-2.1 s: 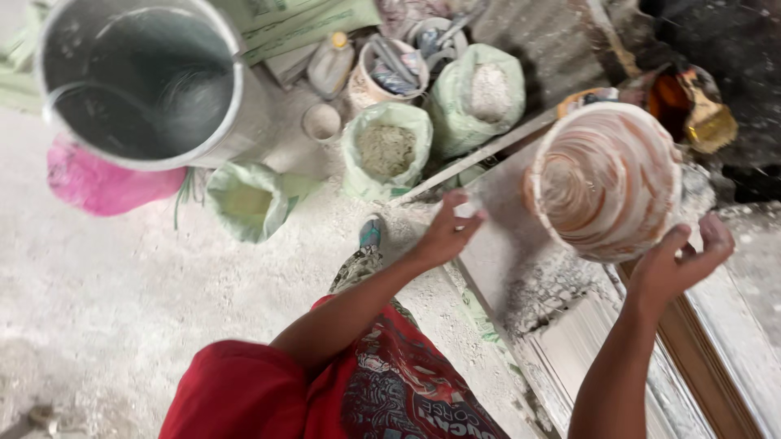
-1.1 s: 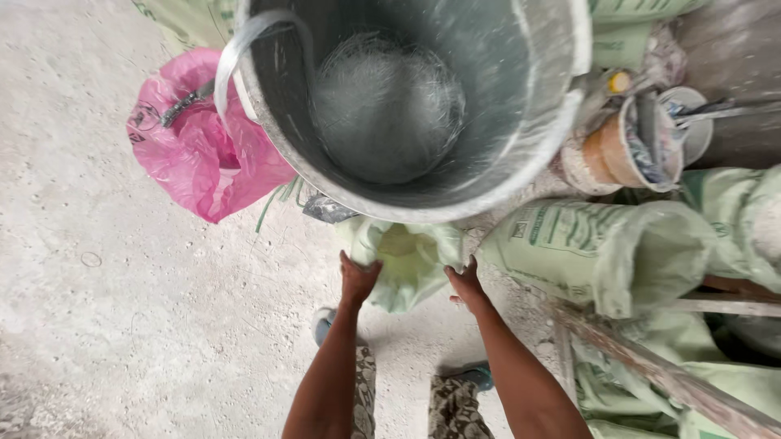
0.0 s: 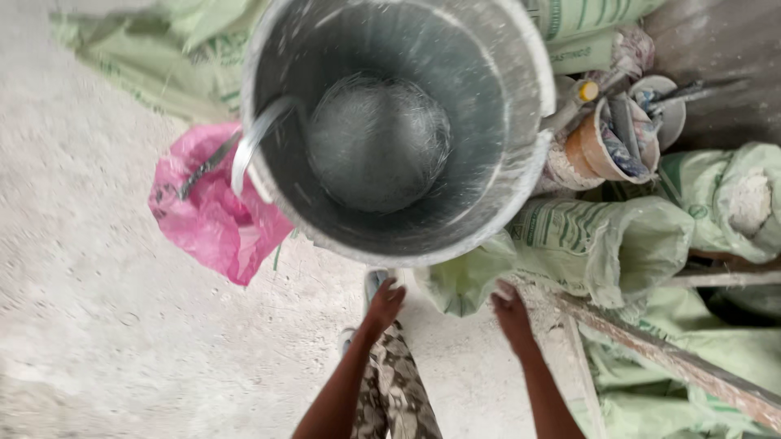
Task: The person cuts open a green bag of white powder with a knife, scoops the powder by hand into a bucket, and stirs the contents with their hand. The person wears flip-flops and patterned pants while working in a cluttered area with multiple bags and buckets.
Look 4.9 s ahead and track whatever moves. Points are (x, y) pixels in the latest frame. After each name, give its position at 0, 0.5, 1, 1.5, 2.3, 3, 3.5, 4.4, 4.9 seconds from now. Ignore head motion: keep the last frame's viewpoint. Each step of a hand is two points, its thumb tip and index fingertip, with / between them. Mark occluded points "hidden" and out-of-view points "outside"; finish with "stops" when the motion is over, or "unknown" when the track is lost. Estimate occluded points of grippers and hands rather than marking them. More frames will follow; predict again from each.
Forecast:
large green powder bag: (165, 59) (165, 59) (233, 70) (217, 94) (71, 89) (44, 245) (77, 310) (326, 326) (336, 328)
left hand: (412, 280)/(402, 268) (158, 123)/(154, 109) (293, 12)/(292, 13) (195, 16)/(209, 9) outside outside outside (277, 346)/(286, 338) (275, 329)/(275, 330)
right hand: (488, 289)/(495, 273) (308, 322)/(295, 332) (137, 51)/(104, 49) (122, 88)/(78, 77) (44, 142)/(14, 173) (51, 305)/(35, 333) (116, 342)/(115, 364) (373, 345)/(372, 363) (400, 400)/(420, 403)

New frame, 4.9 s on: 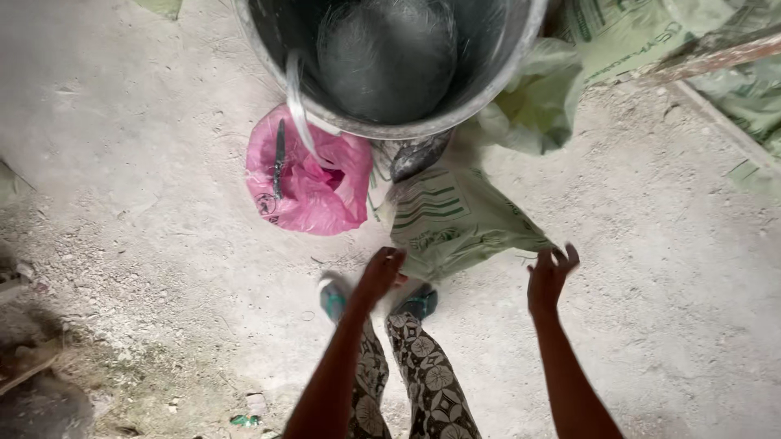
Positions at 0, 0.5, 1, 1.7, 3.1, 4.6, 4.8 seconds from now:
large green powder bag: (454, 226) (466, 233) (464, 230) (483, 230) (474, 235) (485, 245) (485, 240)
black-handled knife: (279, 159) (286, 166) (321, 268) (475, 235) (440, 286) (504, 301) (495, 274)
left hand: (407, 243)/(408, 248) (302, 179)/(303, 171) (325, 264)/(328, 272) (453, 249)/(450, 244) (422, 300)/(416, 288) (468, 295)/(480, 277) (468, 281)/(469, 267)
right hand: (546, 245)/(567, 239) (429, 299)/(456, 296) (423, 269)/(451, 268) (443, 263)/(460, 269) (448, 271)/(445, 285) (480, 299)/(485, 294) (496, 284)/(496, 283)

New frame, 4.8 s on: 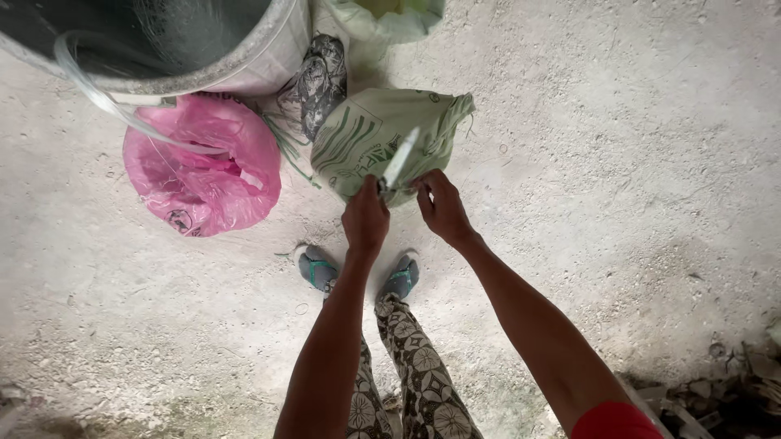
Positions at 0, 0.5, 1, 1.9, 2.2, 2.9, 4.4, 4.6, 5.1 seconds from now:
large green powder bag: (384, 140) (383, 142) (375, 133) (375, 125) (372, 126) (374, 125) (368, 135) stops
black-handled knife: (397, 165) (357, 175) (334, 163) (344, 132) (342, 133) (341, 132) (384, 155) (342, 150) (379, 183)
left hand: (386, 190)/(379, 175) (370, 178)/(357, 185) (344, 167)/(338, 164) (355, 138)/(347, 150) (354, 141)/(345, 155) (355, 147)/(344, 152) (382, 155)/(361, 147) (345, 159)/(337, 156) (390, 196)/(371, 192)
right hand: (415, 178)/(416, 178) (393, 194)/(377, 169) (363, 167)/(370, 168) (355, 129)/(357, 135) (352, 146)/(349, 138) (364, 152)/(360, 143) (378, 137)/(382, 126) (410, 96)/(411, 98) (525, 110)/(528, 106)

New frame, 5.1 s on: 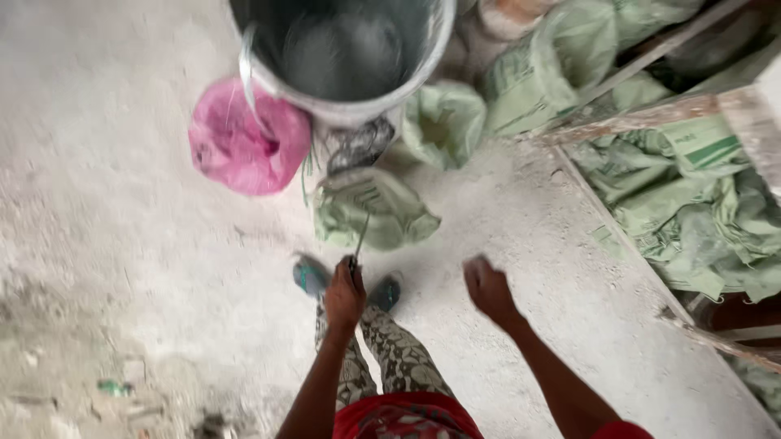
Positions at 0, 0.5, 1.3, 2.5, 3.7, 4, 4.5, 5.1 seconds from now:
black-handled knife: (360, 241) (421, 225) (415, 200) (402, 211) (457, 252) (466, 249) (287, 248) (206, 144)
left hand: (360, 254)/(351, 243) (420, 231)/(415, 220) (419, 213)/(411, 200) (404, 216)/(398, 208) (459, 259)/(451, 253) (465, 257)/(459, 252) (293, 263)/(280, 246) (223, 153)/(211, 147)
right hand: (466, 263)/(470, 262) (470, 250)/(467, 251) (419, 221)/(418, 221) (430, 233)/(445, 243) (459, 248)/(461, 256) (535, 236)/(527, 235) (669, 204)/(689, 181) (410, 256)/(415, 272)

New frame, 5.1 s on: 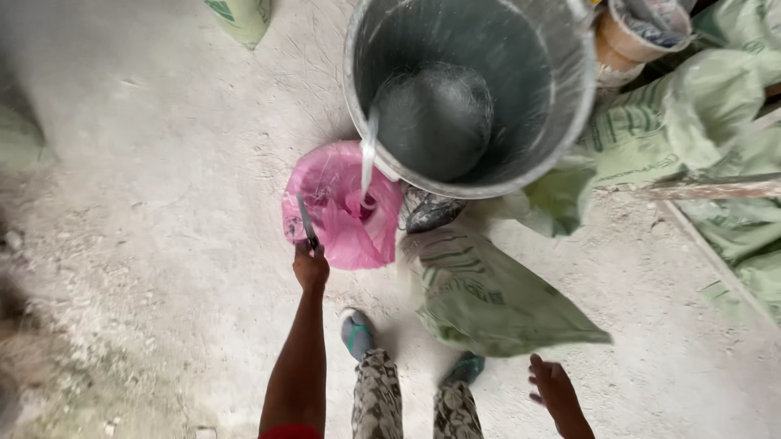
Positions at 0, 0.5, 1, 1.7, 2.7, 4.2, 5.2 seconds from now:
large green powder bag: (494, 296) (494, 296) (494, 296) (496, 303) (501, 311) (474, 297) (474, 297)
black-handled knife: (306, 223) (308, 195) (320, 205) stops
left hand: (323, 232)/(309, 225) (325, 206)/(308, 192) (474, 329)/(475, 300) (475, 333)/(487, 301) (508, 307)/(504, 303) (493, 370)/(507, 355) outside
right hand: (526, 342)/(527, 357) (492, 355)/(489, 357) (496, 370)/(492, 369) (458, 329)/(482, 321) (490, 317)/(497, 326) (653, 433)/(661, 415) outside

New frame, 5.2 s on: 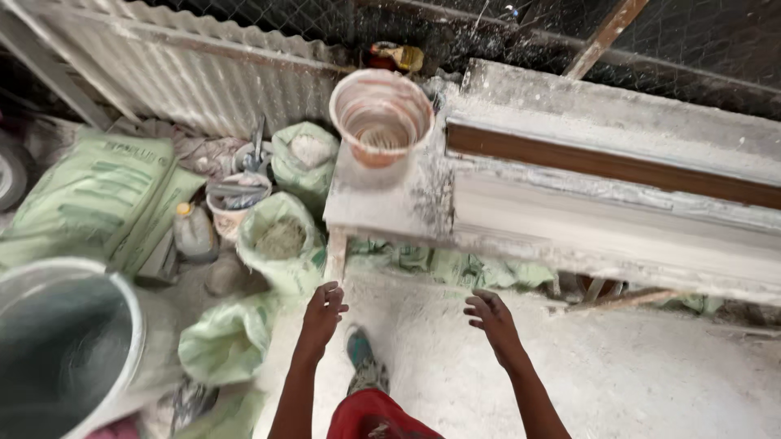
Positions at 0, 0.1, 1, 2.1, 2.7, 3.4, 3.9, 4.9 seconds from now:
large green powder bag: (229, 417) (229, 417) (229, 417) (229, 417) (229, 417) (229, 417) (229, 417) (195, 376)
orange bucket with white residue: (382, 118) (382, 118) (373, 132) (342, 372) outside outside outside outside
left hand: (337, 294)/(338, 288) (348, 251)/(347, 248) (353, 169)/(348, 179) (276, 407)/(271, 415) outside outside outside outside
right hand: (478, 300)/(474, 291) (482, 276)/(479, 270) (381, 95)/(386, 98) (393, 301)/(391, 308) outside outside outside outside

